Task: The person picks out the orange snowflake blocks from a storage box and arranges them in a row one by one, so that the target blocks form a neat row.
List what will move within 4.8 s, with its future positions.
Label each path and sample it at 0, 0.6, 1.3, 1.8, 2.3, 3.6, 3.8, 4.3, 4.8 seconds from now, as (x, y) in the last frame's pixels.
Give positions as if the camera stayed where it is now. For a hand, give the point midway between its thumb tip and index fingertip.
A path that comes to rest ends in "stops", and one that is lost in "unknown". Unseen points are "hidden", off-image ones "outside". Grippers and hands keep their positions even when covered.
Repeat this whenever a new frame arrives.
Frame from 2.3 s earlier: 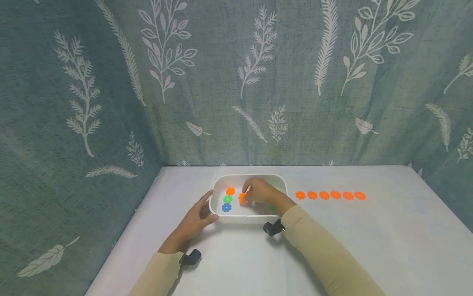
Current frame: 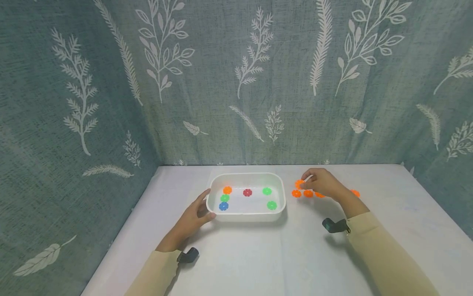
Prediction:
orange snowflake block: (300, 184) (320, 184) (340, 187) (352, 189) (362, 191) (369, 193) stops
right hand: (294, 184) (313, 184) (332, 187) (345, 189) (356, 191) (364, 193) stops

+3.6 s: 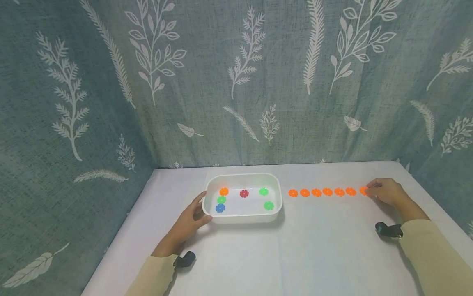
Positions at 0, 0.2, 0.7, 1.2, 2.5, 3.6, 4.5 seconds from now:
right hand: (360, 191) (360, 191) (360, 192) (360, 192) (298, 169) (242, 178) (218, 188)

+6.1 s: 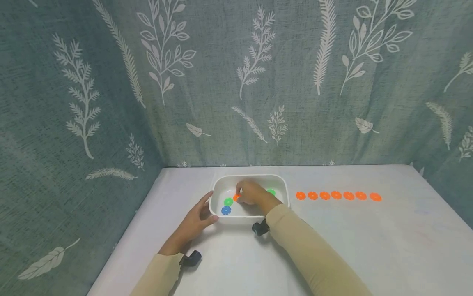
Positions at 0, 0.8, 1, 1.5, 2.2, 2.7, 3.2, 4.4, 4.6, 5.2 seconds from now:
orange snowflake block: (237, 198) (238, 197) (238, 196) (240, 196) (249, 192) (259, 188) (270, 184) (305, 185) (310, 187) (330, 189)
right hand: (232, 198) (232, 196) (231, 197) (234, 197) (241, 192) (251, 189) (261, 185) (296, 186) (300, 188) (320, 189)

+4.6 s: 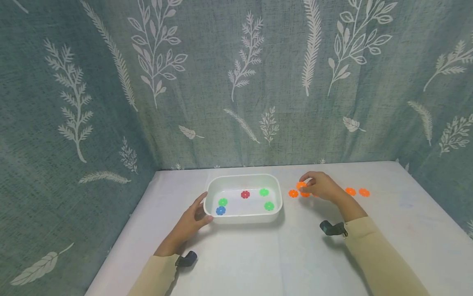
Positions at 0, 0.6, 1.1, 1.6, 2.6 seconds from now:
orange snowflake block: (302, 185) (321, 186) (338, 187) (356, 187) (379, 190)
right hand: (292, 186) (311, 187) (329, 188) (346, 188) (371, 190)

